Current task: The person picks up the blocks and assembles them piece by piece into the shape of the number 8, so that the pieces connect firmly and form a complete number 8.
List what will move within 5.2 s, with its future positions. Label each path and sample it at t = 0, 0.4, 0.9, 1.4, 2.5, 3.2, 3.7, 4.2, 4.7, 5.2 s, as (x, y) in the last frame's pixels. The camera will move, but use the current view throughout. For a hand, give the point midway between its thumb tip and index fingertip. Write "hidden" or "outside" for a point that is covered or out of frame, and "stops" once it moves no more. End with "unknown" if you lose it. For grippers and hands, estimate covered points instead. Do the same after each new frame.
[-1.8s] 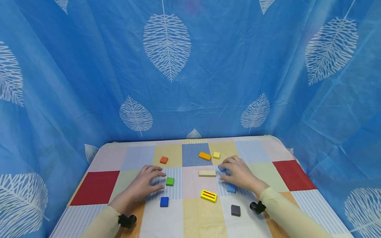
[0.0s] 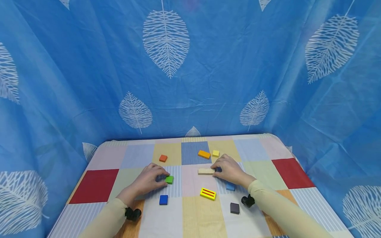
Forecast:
long plain wooden block: (206, 171) (205, 172) (200, 174) stops
green square block: (169, 179) (169, 179) (170, 179) (170, 180) (176, 175) (181, 172) (186, 172) stops
left hand: (169, 181) (169, 180) (169, 180) (171, 181) (176, 176) (181, 172) (186, 173) stops
right hand: (213, 173) (211, 173) (206, 175) stops

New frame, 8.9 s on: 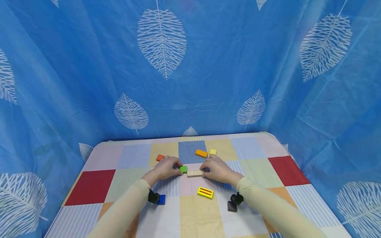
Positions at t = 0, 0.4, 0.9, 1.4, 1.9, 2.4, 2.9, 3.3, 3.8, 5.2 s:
dark blue square block: (161, 199) (161, 199) (161, 199) (161, 199) (161, 199) (161, 199) (161, 199) (161, 199) (160, 199) (182, 180)
left hand: (183, 171) (183, 171) (183, 170) (183, 170) (183, 169) (171, 172) (163, 191) (159, 199) (159, 201) (181, 183)

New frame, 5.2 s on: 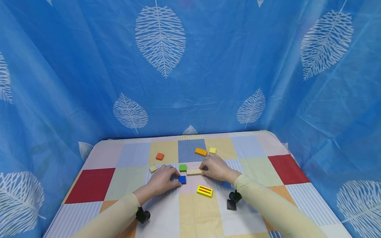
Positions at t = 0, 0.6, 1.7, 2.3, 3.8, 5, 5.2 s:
light blue square block: hidden hidden hidden (218, 163) (216, 163) (204, 164) (204, 165)
right hand: (202, 173) (202, 173) (202, 172) (218, 158) (220, 163) (207, 166) (207, 166)

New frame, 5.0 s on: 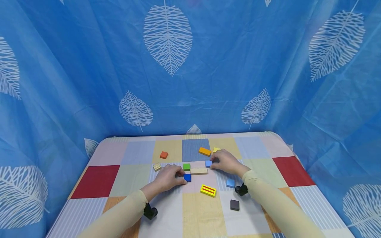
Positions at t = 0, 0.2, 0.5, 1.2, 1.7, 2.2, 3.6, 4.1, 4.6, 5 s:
light blue square block: (230, 183) (230, 183) (230, 183) (230, 183) (230, 183) (230, 183) (222, 179) (212, 178) stops
right hand: (211, 166) (211, 166) (211, 166) (211, 166) (225, 170) (236, 184) (227, 182) (216, 179) stops

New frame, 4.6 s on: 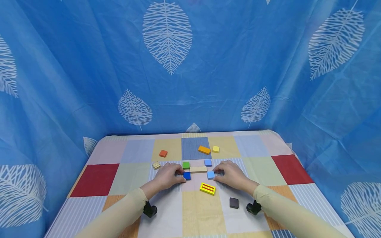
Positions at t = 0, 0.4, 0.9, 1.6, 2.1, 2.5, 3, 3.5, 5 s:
dark gray square block: (234, 203) (234, 203) (234, 203) (234, 203) (234, 203) (234, 203) (234, 202) (230, 190) (210, 184)
right hand: (214, 177) (215, 177) (215, 177) (218, 175) (232, 188) (239, 205) (238, 206) (234, 193) (215, 187)

